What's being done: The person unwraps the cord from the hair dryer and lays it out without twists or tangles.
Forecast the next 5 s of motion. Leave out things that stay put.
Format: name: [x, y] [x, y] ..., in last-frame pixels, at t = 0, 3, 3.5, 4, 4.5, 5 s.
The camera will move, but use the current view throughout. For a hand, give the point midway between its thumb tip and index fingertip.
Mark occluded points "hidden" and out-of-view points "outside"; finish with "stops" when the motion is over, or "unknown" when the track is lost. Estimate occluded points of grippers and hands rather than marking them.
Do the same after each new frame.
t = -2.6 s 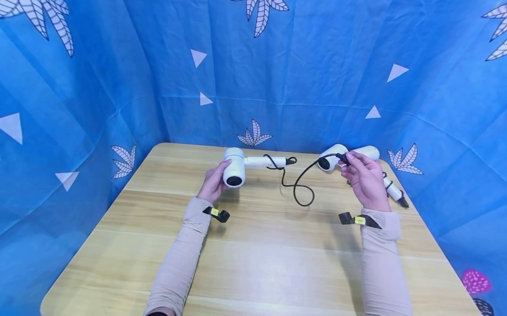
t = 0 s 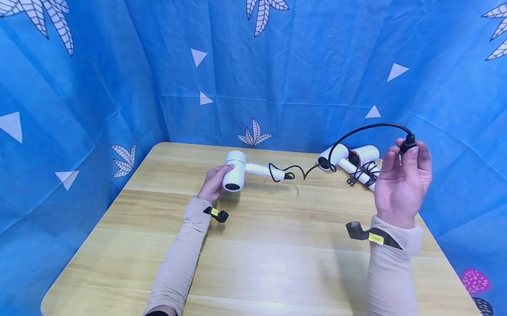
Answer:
white hair dryer with black cord: [245, 168] [226, 161] stops
left hand: [229, 166] [208, 159] [210, 158] [211, 158] [210, 157] [206, 151]

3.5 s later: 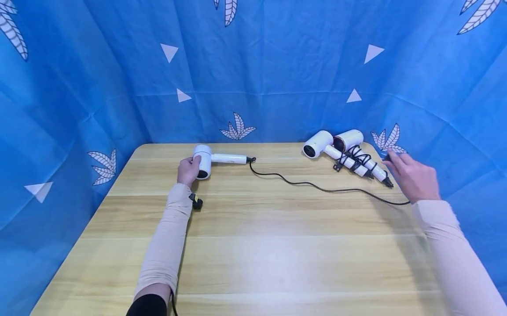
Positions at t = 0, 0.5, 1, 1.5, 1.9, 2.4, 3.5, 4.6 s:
left hand: [193, 157] [195, 157] [194, 155] [188, 150] [200, 138] [232, 137] [282, 141] [302, 142]
right hand: [385, 157] [347, 167] [324, 176] [324, 179] [367, 158] [377, 162] [372, 166] [366, 168]

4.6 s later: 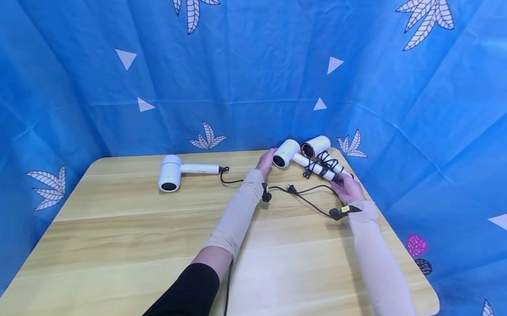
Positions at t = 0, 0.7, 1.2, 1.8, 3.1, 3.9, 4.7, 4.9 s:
white hair dryer with black cord: [296, 157] [291, 160] [287, 160] [276, 157] [227, 163] [214, 173] stops
left hand: [273, 149] [269, 154] [266, 156] [253, 156] [201, 162] [191, 174] stops
right hand: [335, 172] [327, 170] [325, 167] [315, 159] [272, 159] [260, 165] [261, 165] [265, 165]

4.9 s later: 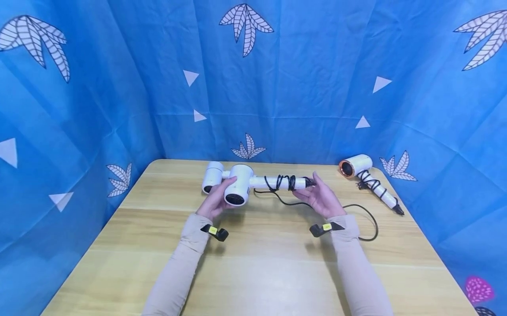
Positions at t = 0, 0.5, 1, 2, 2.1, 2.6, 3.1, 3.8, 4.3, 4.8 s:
white hair dryer with black cord: [253, 182] [257, 184] [258, 187] [256, 190] [255, 190] [254, 189] [250, 183] [245, 179] stops
right hand: [304, 176] [288, 189] [294, 193] [301, 182] [301, 181] [301, 179] [296, 182] [290, 187] [285, 195] [286, 198]

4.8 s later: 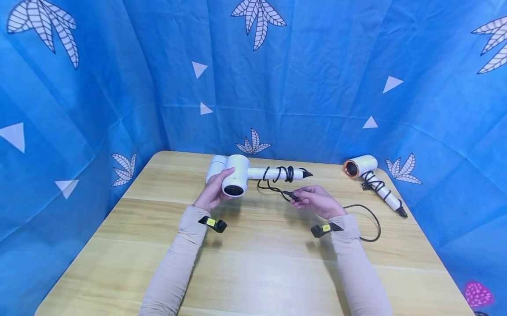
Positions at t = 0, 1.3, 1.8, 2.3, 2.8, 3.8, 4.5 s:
right hand: [291, 195] [312, 181] [319, 175] [321, 171] [318, 170] [304, 182] [299, 191]

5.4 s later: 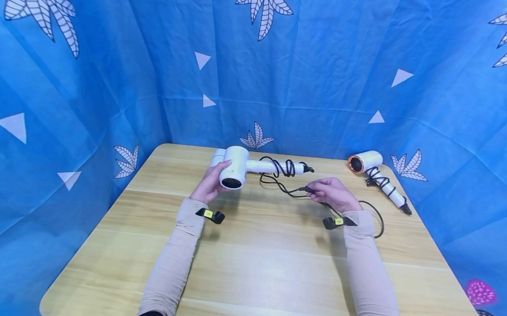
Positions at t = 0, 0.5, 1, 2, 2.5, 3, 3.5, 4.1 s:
right hand: [307, 187] [310, 184] [318, 177] [328, 165] [330, 162] [330, 162] [330, 162] [328, 175]

